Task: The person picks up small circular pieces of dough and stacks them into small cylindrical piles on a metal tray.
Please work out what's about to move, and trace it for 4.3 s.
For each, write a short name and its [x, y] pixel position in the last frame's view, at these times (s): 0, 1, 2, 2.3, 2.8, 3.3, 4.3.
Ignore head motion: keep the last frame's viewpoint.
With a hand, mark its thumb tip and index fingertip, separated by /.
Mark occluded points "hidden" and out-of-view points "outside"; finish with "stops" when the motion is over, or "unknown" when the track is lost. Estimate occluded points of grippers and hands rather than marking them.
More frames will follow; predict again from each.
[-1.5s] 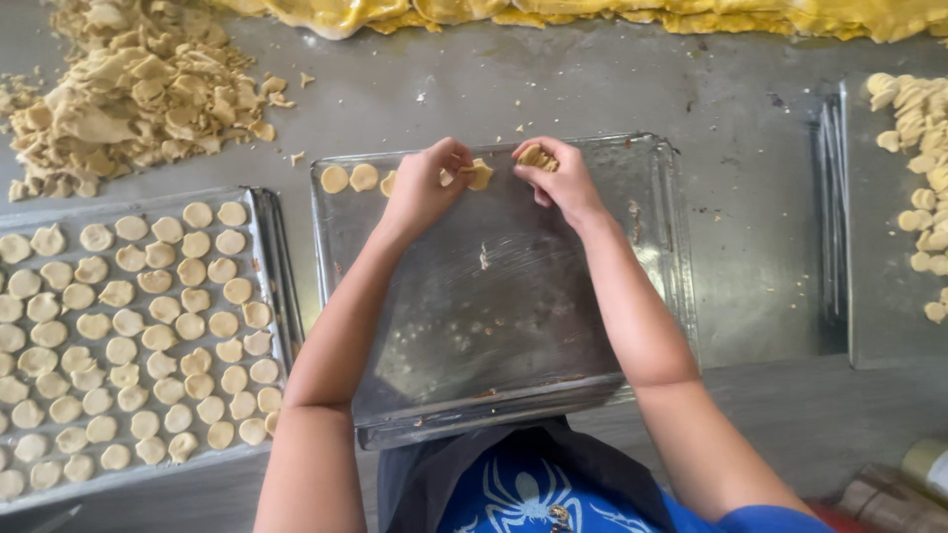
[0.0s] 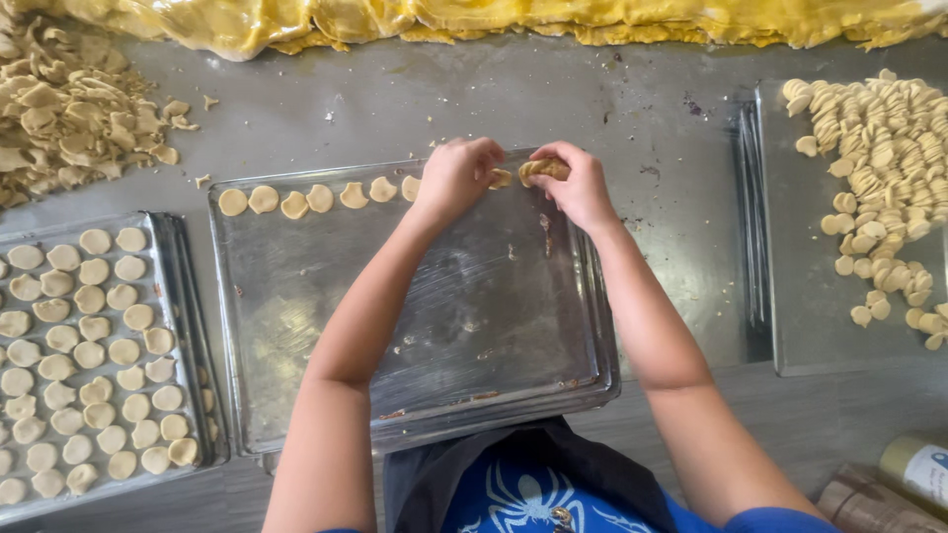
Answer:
stack of dough rounds: [544, 170] [494, 155] [357, 215] [354, 214] [358, 210] [349, 218] hidden
small stack of dough rounds: [498, 179] [390, 192] [317, 216] [309, 216] hidden hidden hidden
misshapen dough piece: hidden hidden hidden hidden [348, 224] [236, 166] hidden
left hand: [498, 176]/[497, 156] [383, 193]/[376, 181] [317, 218]/[308, 204] [320, 222]/[308, 207] [337, 219]/[342, 204] [225, 170]/[222, 156] [317, 223]/[292, 200]
right hand: [531, 175]/[533, 157] [481, 158]/[481, 138] [365, 218]/[356, 204] [358, 214]/[360, 203] [368, 210]/[362, 202] [349, 214]/[352, 207] [316, 194]/[309, 187]

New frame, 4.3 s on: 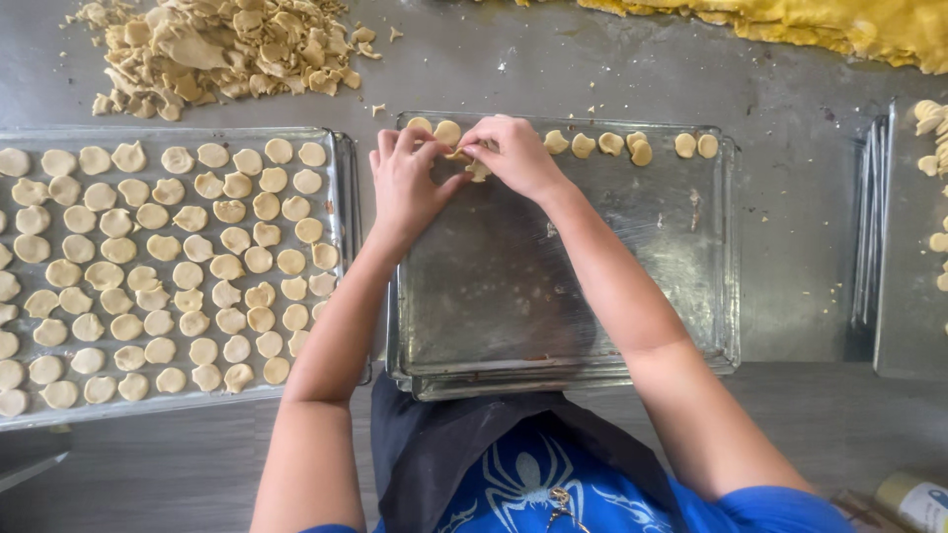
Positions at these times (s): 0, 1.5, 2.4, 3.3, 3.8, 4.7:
left hand: [463, 178]/[446, 152] [514, 169]/[516, 141] [634, 159]/[643, 136] [697, 147]/[711, 124] [854, 185]/[891, 156] [784, 195]/[785, 181]
right hand: [466, 150]/[461, 141] [542, 168]/[564, 142] [651, 148]/[665, 141] [766, 175]/[779, 163] [916, 206]/[942, 167] [938, 214]/outside

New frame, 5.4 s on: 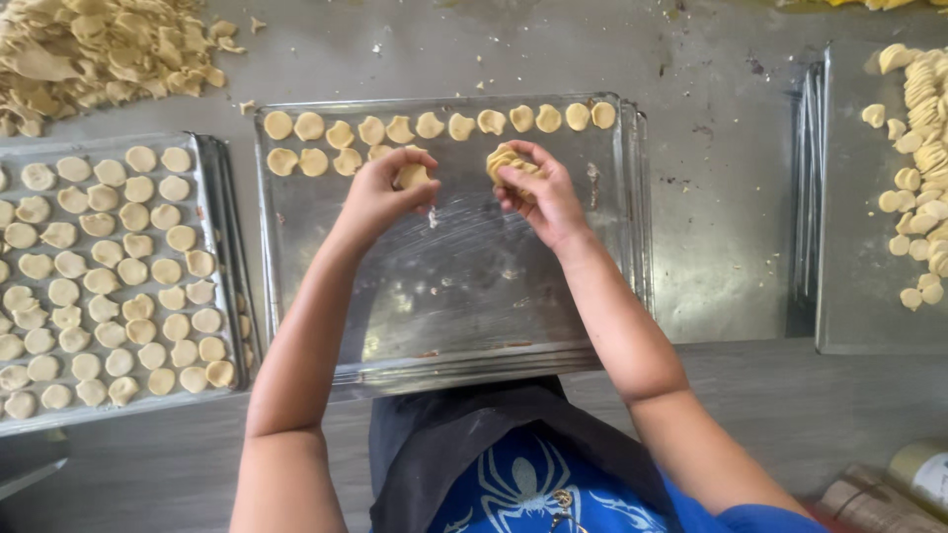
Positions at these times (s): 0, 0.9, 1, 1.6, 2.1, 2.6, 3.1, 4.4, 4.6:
stack of dough rounds: [510, 166] [483, 164] [494, 169] [498, 169] [551, 159] [566, 156] [595, 155] [362, 187] [373, 193]
small stack of dough rounds: [410, 178] [446, 169] [446, 172] [469, 164] [489, 169] [499, 170] [516, 162] [254, 208] [290, 206]
left hand: [435, 186]/[433, 167] [442, 173]/[448, 156] [441, 173]/[445, 158] [462, 162]/[473, 152] [480, 169]/[496, 155] [491, 177]/[508, 156] [515, 162]/[510, 153] [276, 195]/[263, 188] [319, 204]/[302, 180]
right hand: [506, 169]/[503, 147] [479, 174]/[482, 151] [484, 176]/[489, 158] [487, 178]/[494, 158] [526, 156]/[537, 146] [547, 161]/[548, 142] [582, 160]/[575, 144] [361, 198]/[346, 185] [363, 196]/[357, 180]

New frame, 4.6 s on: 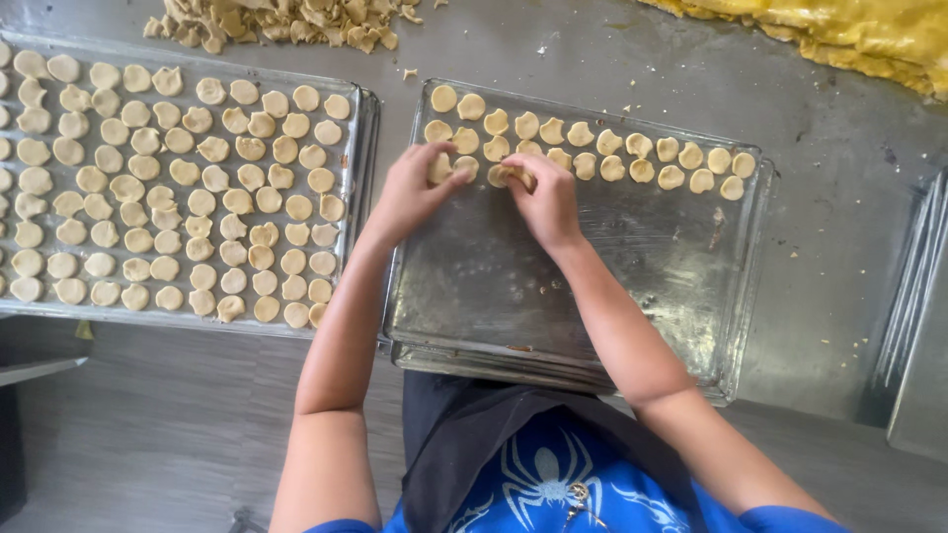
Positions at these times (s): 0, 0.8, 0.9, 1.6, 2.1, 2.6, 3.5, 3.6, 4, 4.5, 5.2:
stack of dough rounds: [517, 175] [512, 198] [509, 194] [532, 188] [525, 182] hidden hidden hidden hidden hidden hidden
small stack of dough rounds: [438, 169] [473, 186] [475, 189] [476, 187] [477, 185] [458, 209] [491, 213] [492, 211] [524, 205] [570, 204] [567, 191]
left hand: [468, 173]/[454, 147] [470, 191]/[482, 169] [473, 192]/[490, 173] [484, 188]/[496, 181] [479, 195]/[492, 175] [472, 217]/[468, 189] [500, 217]/[506, 193] [499, 216]/[509, 190] [521, 216]/[529, 184] [558, 210]/[559, 192] [563, 186]/[562, 183]
right hand: [506, 175]/[507, 158] [513, 195]/[517, 175] [503, 197]/[513, 176] [544, 192]/[549, 188] [532, 180]/[539, 172] [453, 123]/[452, 86] [527, 183]/[533, 175] [522, 179]/[529, 174] [574, 189]/[586, 182] [572, 212]/[580, 198] [603, 195]/[609, 187]

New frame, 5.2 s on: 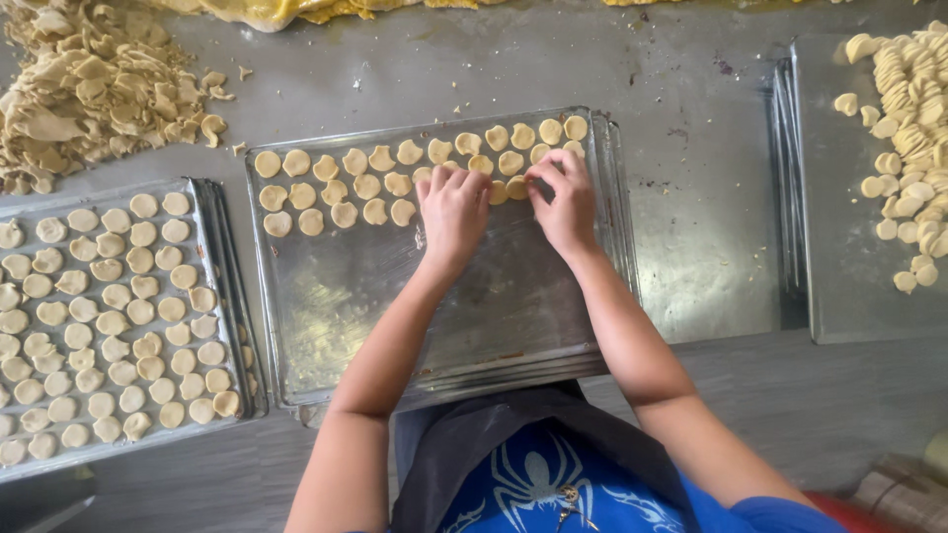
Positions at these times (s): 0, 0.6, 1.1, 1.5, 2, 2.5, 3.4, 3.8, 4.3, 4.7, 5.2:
stack of dough rounds: hidden hidden hidden hidden [813, 168] [676, 221] [623, 218] [556, 237] [397, 265] [423, 260] [446, 254]
small stack of dough rounds: hidden hidden [812, 70] [774, 103] [769, 133] [642, 253] [510, 245] [451, 241] [335, 278] [333, 274] [325, 272]
left hand: [490, 188]/[487, 186] [491, 182]/[490, 178] [723, 187]/[742, 161] [744, 114]/[765, 97] [746, 143]/[756, 126] [649, 256]/[640, 233] [557, 180]/[551, 167] [466, 246]/[458, 221] [361, 279]/[346, 257] [355, 282]/[336, 258] [343, 278]/[331, 264]
right hand: [532, 184]/[533, 176] [576, 188]/[582, 182] [786, 193]/[802, 161] [794, 177]/[779, 143] [818, 182]/[820, 150] [684, 228]/[688, 198] [632, 223]/[634, 202] [579, 245]/[550, 214] [381, 275]/[376, 261] [405, 262]/[410, 244] [436, 261]/[435, 241]

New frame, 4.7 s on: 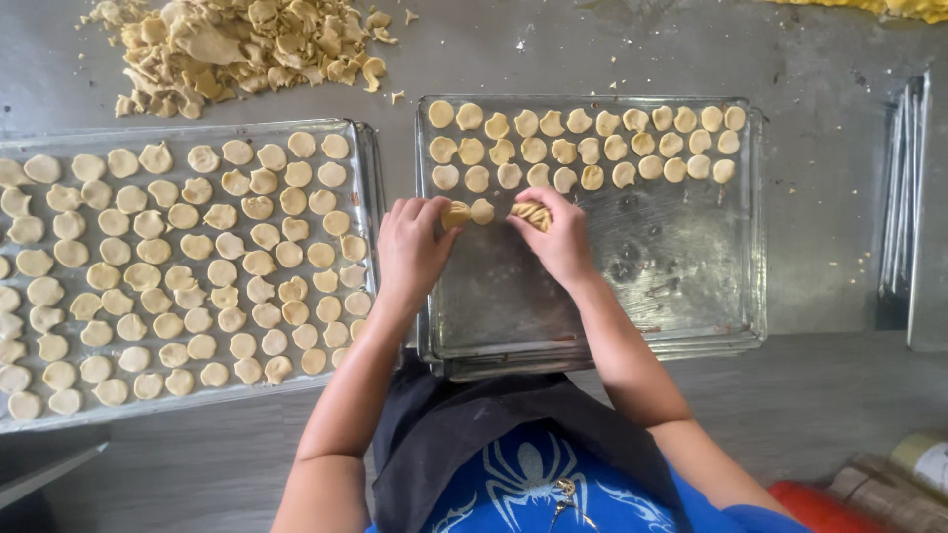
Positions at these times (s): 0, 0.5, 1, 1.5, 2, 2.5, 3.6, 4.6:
stack of dough rounds: [532, 215] [551, 212] [580, 210] [579, 203] [595, 202] [599, 205] [619, 172] [615, 171]
small stack of dough rounds: [455, 215] [447, 212] [467, 217] [561, 227] [548, 220] [541, 222] [580, 180] [610, 175]
left hand: [457, 231]/[445, 202] [446, 225]/[440, 208] [463, 232]/[460, 214] [549, 239]/[553, 221] [533, 235]/[539, 219] [526, 230]/[529, 218] [585, 183]/[573, 173] [613, 179]/[602, 164]
right hand: [511, 216]/[520, 197] [538, 219]/[541, 198] [566, 208]/[571, 199] [559, 201]/[567, 199] [571, 199]/[580, 194] [579, 201]/[584, 188] [602, 170]/[612, 156] [621, 181]/[626, 165]

